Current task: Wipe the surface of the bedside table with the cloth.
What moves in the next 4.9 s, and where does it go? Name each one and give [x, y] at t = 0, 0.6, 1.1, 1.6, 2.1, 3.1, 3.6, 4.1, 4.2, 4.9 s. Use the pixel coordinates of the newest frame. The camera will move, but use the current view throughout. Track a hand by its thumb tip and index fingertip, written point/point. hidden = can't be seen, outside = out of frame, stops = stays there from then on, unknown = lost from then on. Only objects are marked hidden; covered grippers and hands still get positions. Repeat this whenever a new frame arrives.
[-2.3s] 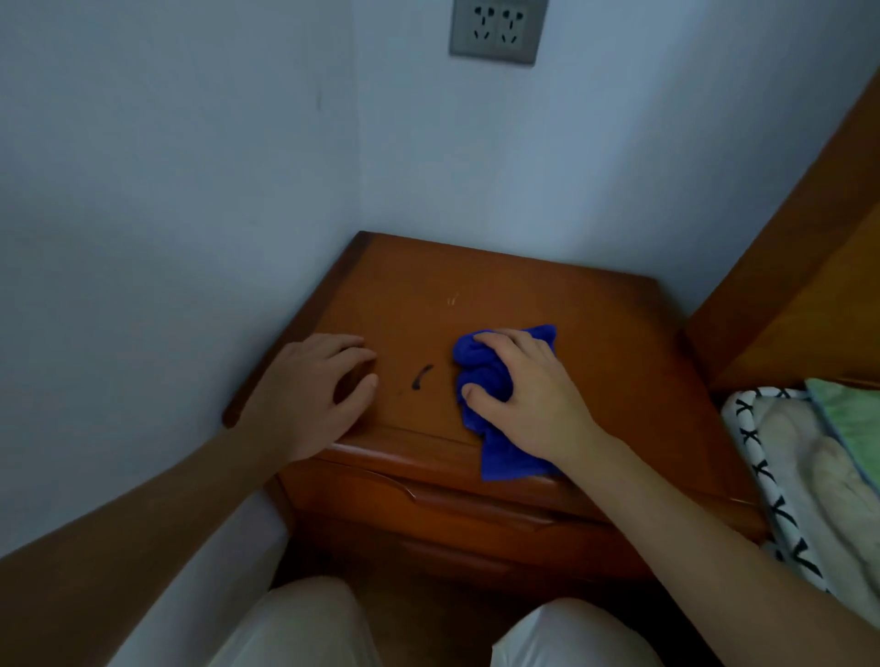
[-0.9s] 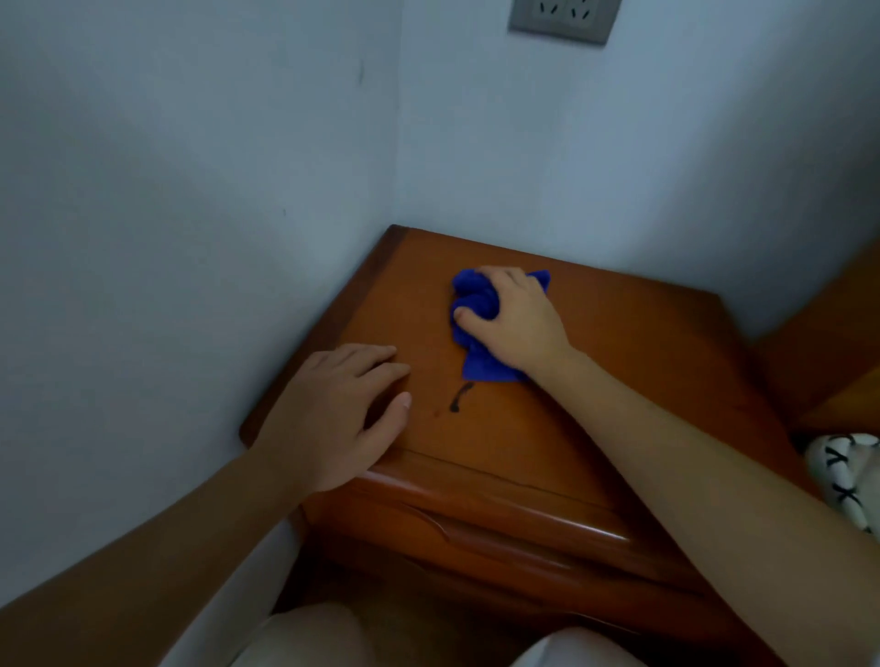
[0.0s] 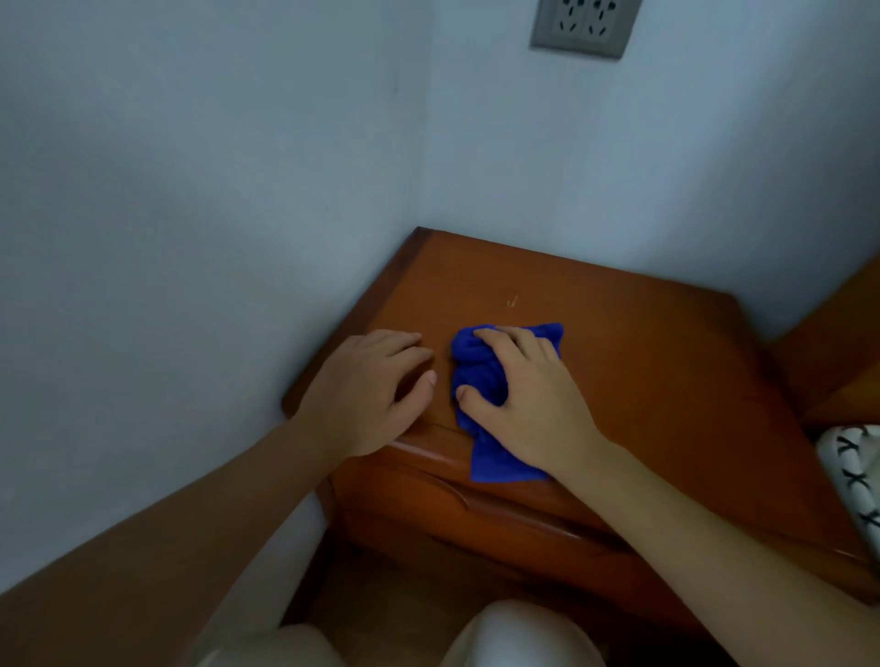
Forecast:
blue cloth: [495, 399] [451, 405] [415, 344] [393, 419] [369, 388] [448, 304] [415, 291] [459, 304] [472, 307] [585, 425]
left hand: [428, 375]/[424, 359] [351, 449]/[347, 417] [336, 467]/[332, 420] [331, 478]/[329, 426] [327, 467]/[320, 414] [397, 395]/[396, 362] [396, 396]/[395, 361] [396, 393]/[396, 361] [397, 393]/[397, 362] [461, 374]/[454, 343]
right hand: [461, 385]/[478, 327] [414, 393]/[431, 334] [380, 337]/[399, 294] [366, 433]/[339, 373] [346, 391]/[323, 346] [427, 292]/[427, 260] [401, 288]/[392, 259] [442, 295]/[444, 264] [453, 293]/[461, 264] [558, 407]/[566, 352]

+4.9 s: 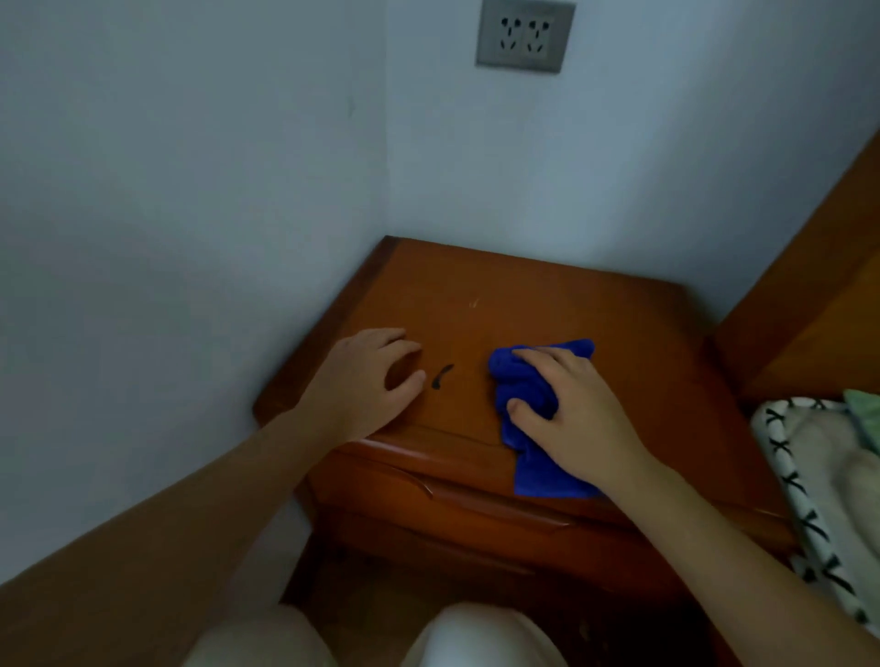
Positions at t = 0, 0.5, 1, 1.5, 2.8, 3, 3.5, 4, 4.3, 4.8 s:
blue cloth: [536, 413] [494, 368] [636, 440] [552, 429] [385, 268] [428, 265] [643, 302] [648, 368] [622, 361] [403, 296]
right hand: [510, 397]/[518, 347] [466, 353]/[480, 315] [613, 414]/[630, 367] [531, 418]/[533, 364] [367, 257]/[374, 237] [410, 252]/[419, 232] [629, 287]/[638, 274] [631, 348]/[641, 316] [602, 337]/[614, 308] [385, 298]/[381, 273]

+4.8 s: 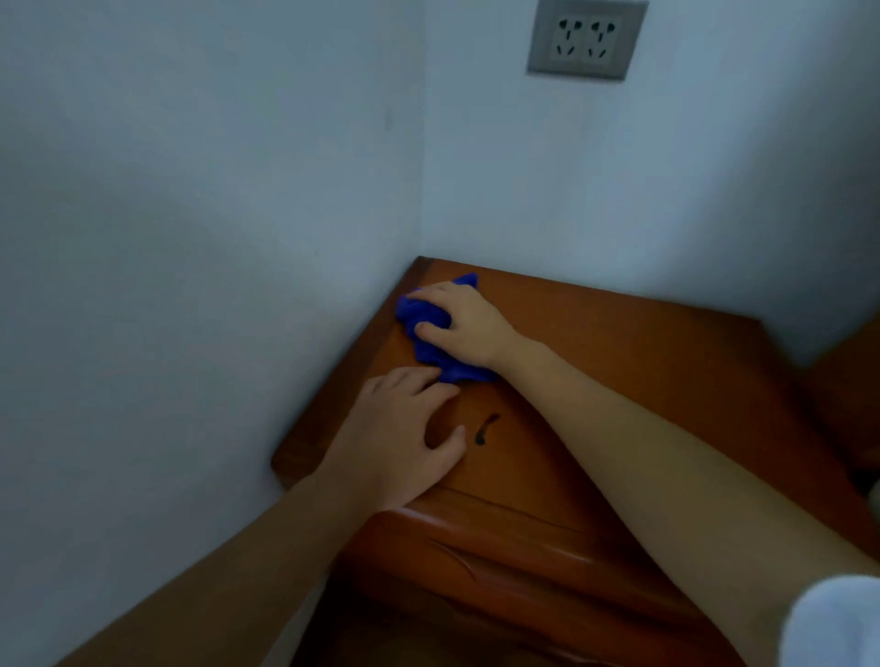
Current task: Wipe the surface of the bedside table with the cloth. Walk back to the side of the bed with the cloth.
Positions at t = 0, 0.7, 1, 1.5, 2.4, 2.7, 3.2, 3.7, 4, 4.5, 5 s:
blue cloth: [440, 327] [712, 407] [782, 481] [805, 570] [363, 400] [395, 435] [681, 487] [745, 514] [795, 562] hidden hidden
left hand: [462, 427]/[459, 385] [467, 432]/[459, 394] [464, 432]/[456, 394] [463, 434]/[455, 394] [337, 538]/[340, 499] [337, 533]/[341, 490] [434, 479]/[421, 452] [596, 483]/[577, 455] [651, 467]/[628, 450] unknown
right hand: [421, 330]/[416, 301] [692, 386]/[698, 349] [763, 456]/[771, 409] [774, 529]/[785, 466] [330, 388]/[345, 346] [360, 417]/[373, 367] [654, 458]/[666, 406] [706, 509]/[786, 472] [760, 554]/[789, 524] unknown

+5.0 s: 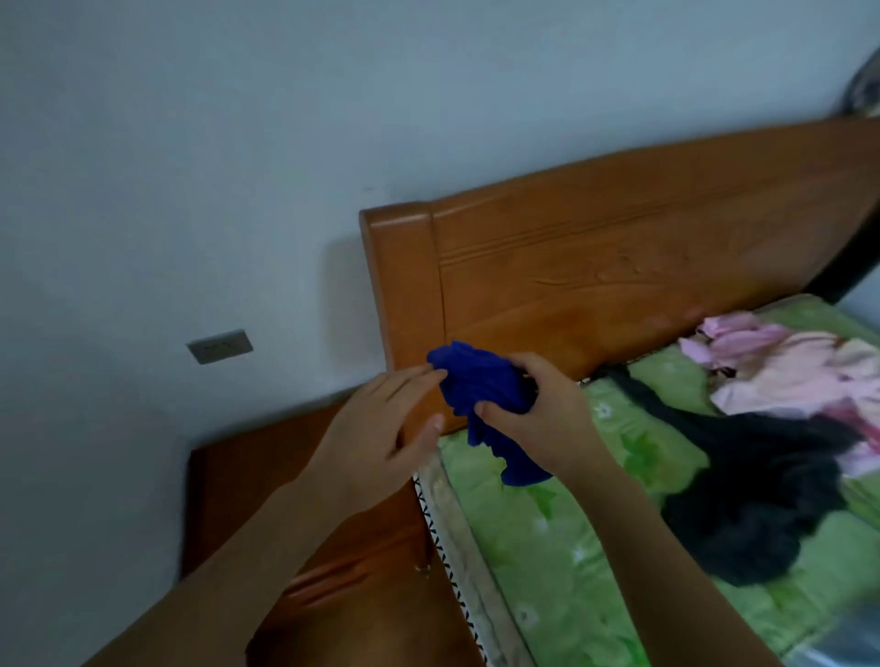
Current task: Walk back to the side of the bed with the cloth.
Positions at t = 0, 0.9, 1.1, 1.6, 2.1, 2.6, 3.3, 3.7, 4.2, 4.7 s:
blue cloth: [490, 400] outside outside hidden hidden hidden hidden hidden hidden hidden
left hand: [440, 411]/[445, 369] outside outside unknown
right hand: [476, 407]/[492, 369] outside outside unknown

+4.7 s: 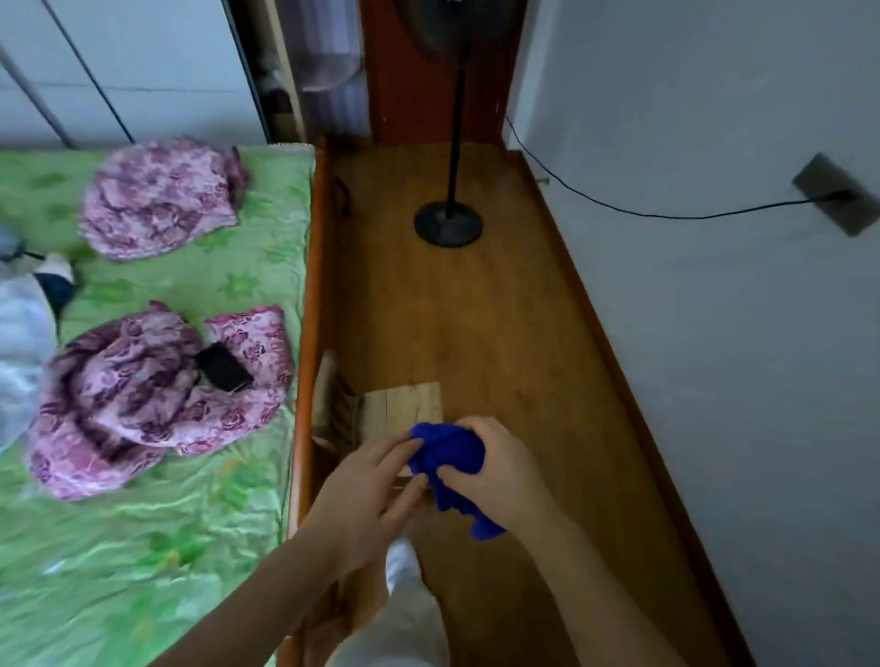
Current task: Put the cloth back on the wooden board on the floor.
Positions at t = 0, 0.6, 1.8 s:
blue cloth: [451, 465] [427, 378] [416, 454]
left hand: [423, 472]/[425, 437] [420, 373]/[404, 367] [420, 466]/[408, 462]
right hand: [438, 466]/[449, 430] [422, 381]/[419, 362] [426, 458]/[421, 447]

